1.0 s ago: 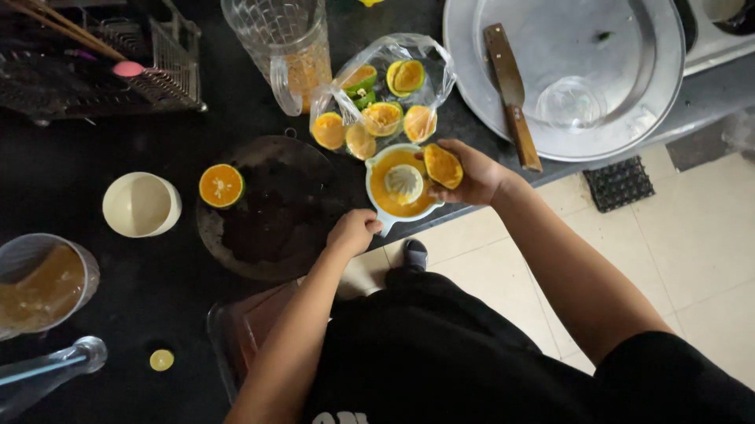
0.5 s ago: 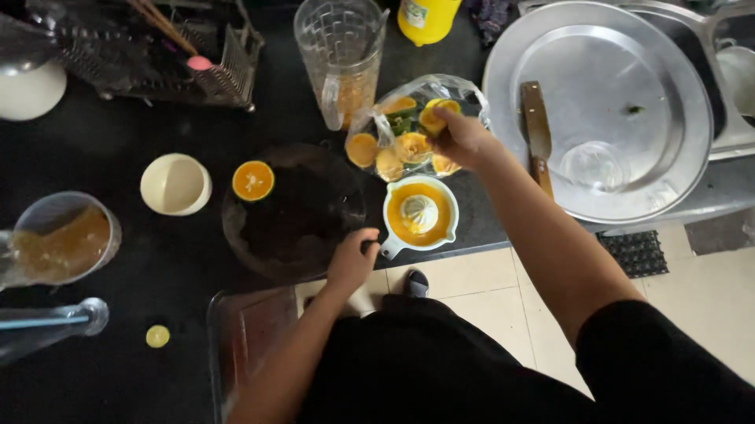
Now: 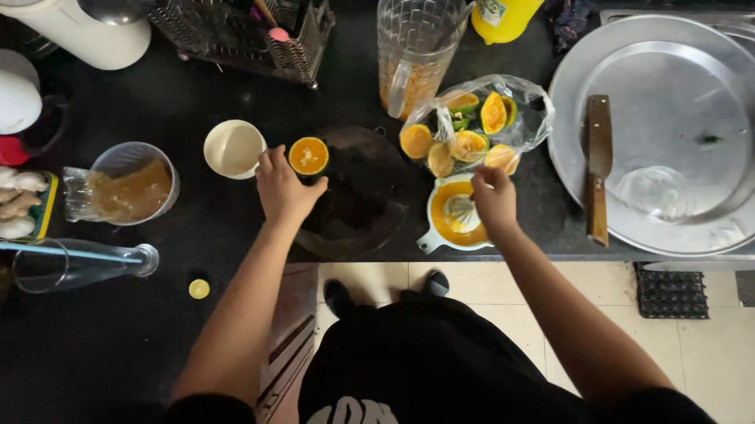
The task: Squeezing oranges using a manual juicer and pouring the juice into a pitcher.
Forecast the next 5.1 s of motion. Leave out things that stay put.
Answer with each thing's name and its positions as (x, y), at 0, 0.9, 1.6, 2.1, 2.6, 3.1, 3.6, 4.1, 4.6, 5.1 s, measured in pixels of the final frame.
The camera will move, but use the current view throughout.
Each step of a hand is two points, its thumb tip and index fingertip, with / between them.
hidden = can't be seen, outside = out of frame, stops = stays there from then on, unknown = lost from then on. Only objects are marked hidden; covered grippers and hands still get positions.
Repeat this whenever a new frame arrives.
green-skinned orange half: (308, 158) (452, 231) (450, 212) (438, 203) (442, 208) (434, 201) (444, 195) (442, 210) (456, 215) (460, 201)
left hand: (323, 183)/(283, 148) (458, 264)/(446, 208) (434, 239)/(431, 240) (436, 245)/(431, 251) (435, 247)/(431, 255) (434, 247)/(428, 255) (432, 247)/(428, 252) (437, 245)/(434, 252) (443, 242)/(443, 245) (436, 243)/(437, 253)
right hand: (475, 178)/(477, 170) (468, 196)/(445, 214) (446, 235)/(454, 198) (444, 222)/(451, 190) (444, 228)/(450, 198) (434, 219)/(447, 197) (447, 201)/(463, 197) (449, 219)/(461, 181) (473, 227)/(460, 208) (463, 197)/(476, 197)

